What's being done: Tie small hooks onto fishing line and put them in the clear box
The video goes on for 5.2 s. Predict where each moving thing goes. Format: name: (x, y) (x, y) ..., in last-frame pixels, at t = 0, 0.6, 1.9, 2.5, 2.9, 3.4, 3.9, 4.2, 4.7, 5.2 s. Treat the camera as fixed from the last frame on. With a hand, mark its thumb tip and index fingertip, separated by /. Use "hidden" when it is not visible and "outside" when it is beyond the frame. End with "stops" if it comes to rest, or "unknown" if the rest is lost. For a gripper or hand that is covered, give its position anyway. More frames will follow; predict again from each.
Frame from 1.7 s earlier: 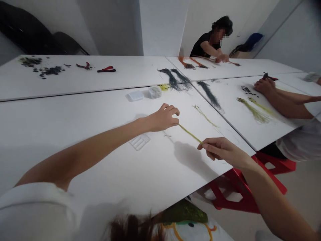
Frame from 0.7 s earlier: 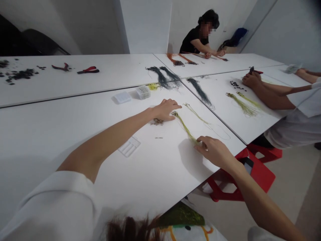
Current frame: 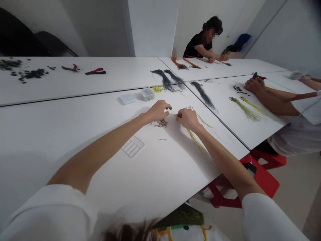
bundle of yellow-green fishing lines: (194, 139) (192, 138) (187, 136) stops
single thin yellow-green fishing line: hidden hidden (166, 118) (157, 112) (159, 134) (165, 129) (176, 133) (171, 127) (167, 130) (158, 135)
small metal hook: (162, 139) (162, 139) (162, 139) (162, 139) (162, 139) (162, 139) (162, 139) (161, 136) (159, 130) (157, 133)
left hand: (168, 113)/(172, 110) (151, 122)/(155, 119) (165, 116)/(167, 116) (142, 97)/(144, 101) (159, 118)/(159, 123) (164, 129)/(168, 126) (158, 157)/(158, 163) (162, 140)/(161, 145) (159, 130)/(159, 136) (157, 129)/(159, 131)
right hand: (179, 118)/(179, 119) (180, 117)/(179, 119) (171, 120)/(172, 121) (175, 131)/(172, 132) (174, 136)/(167, 133) (168, 124)/(168, 126) (199, 109)/(197, 112) (184, 118)/(184, 119) (175, 126)/(174, 126) (160, 138)/(160, 137)

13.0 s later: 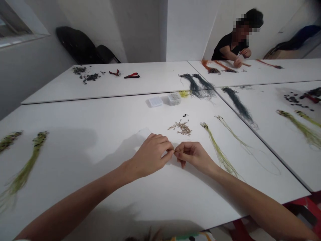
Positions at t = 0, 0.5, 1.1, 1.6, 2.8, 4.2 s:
left hand: (172, 150)/(170, 156) (171, 148)/(170, 153) (170, 148)/(169, 153) (170, 147)/(169, 152) (173, 150)/(174, 155) (171, 144)/(172, 149)
right hand: (176, 153)/(177, 156) (177, 153)/(177, 155) (177, 155)/(177, 157) (178, 157)/(178, 158) (179, 155)/(178, 156) (177, 152)/(174, 147)

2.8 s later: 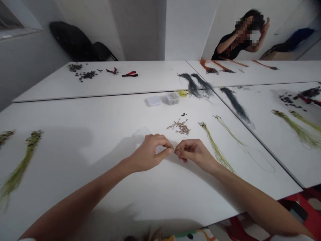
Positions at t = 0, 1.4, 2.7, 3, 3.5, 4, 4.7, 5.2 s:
single thin yellow-green fishing line: (174, 151) (171, 146) (172, 149) (171, 150) (171, 145) (170, 147) (172, 149) (171, 145)
right hand: (178, 154)/(177, 155) (176, 151)/(173, 146) (174, 149)/(177, 154) (173, 151)/(178, 154) (174, 151)/(174, 150) (174, 154)/(171, 147) (176, 148)/(178, 152) (175, 151)/(176, 152)

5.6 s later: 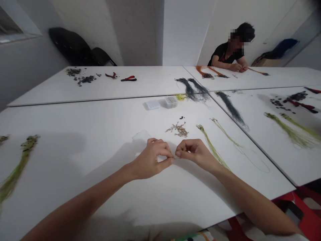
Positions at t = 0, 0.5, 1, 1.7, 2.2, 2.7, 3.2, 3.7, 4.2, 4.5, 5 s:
single thin yellow-green fishing line: (175, 155) (173, 150) (174, 153) (174, 151) (175, 151) (174, 152) (174, 149) (172, 157) (172, 164) (171, 172) (170, 178)
left hand: (173, 159)/(172, 166) (169, 151)/(168, 158) (170, 155)/(170, 161) (172, 151)/(170, 158) (173, 151)/(172, 158) (172, 150)/(174, 157) (171, 148)/(172, 151) (170, 158)/(171, 158) (171, 165)/(171, 164) (171, 172)/(173, 168) (168, 179)/(171, 177)
right hand: (177, 154)/(179, 156) (178, 152)/(181, 154) (178, 152)/(181, 156) (178, 154)/(179, 156) (179, 153)/(181, 155) (179, 152)/(176, 147) (179, 151)/(180, 153) (175, 162)/(175, 162) (174, 168)/(173, 168) (174, 176)/(172, 175) (173, 184)/(172, 183)

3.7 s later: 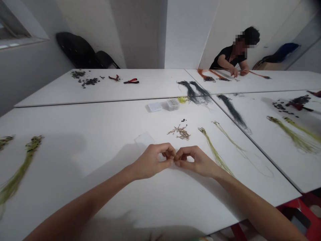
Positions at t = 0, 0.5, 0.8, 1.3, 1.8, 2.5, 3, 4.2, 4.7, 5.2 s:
single thin yellow-green fishing line: (175, 159) (174, 167) (173, 175) (173, 181) (172, 185) (175, 171) (177, 162) (177, 161) (179, 157) (179, 161)
left hand: (173, 160)/(174, 161) (174, 168)/(174, 166) (174, 175)/(175, 171) (170, 182)/(173, 180) (170, 183)/(174, 182) (174, 177)/(175, 169) (178, 160)/(177, 163) (178, 154)/(181, 157) (180, 155)/(182, 160) (179, 155)/(181, 155)
right hand: (177, 164)/(177, 165) (177, 171)/(175, 171) (177, 179)/(174, 178) (176, 187)/(174, 186) (174, 190)/(175, 188) (179, 175)/(177, 173) (180, 166)/(177, 165) (179, 159)/(179, 160) (180, 160)/(175, 156) (180, 159)/(180, 160)

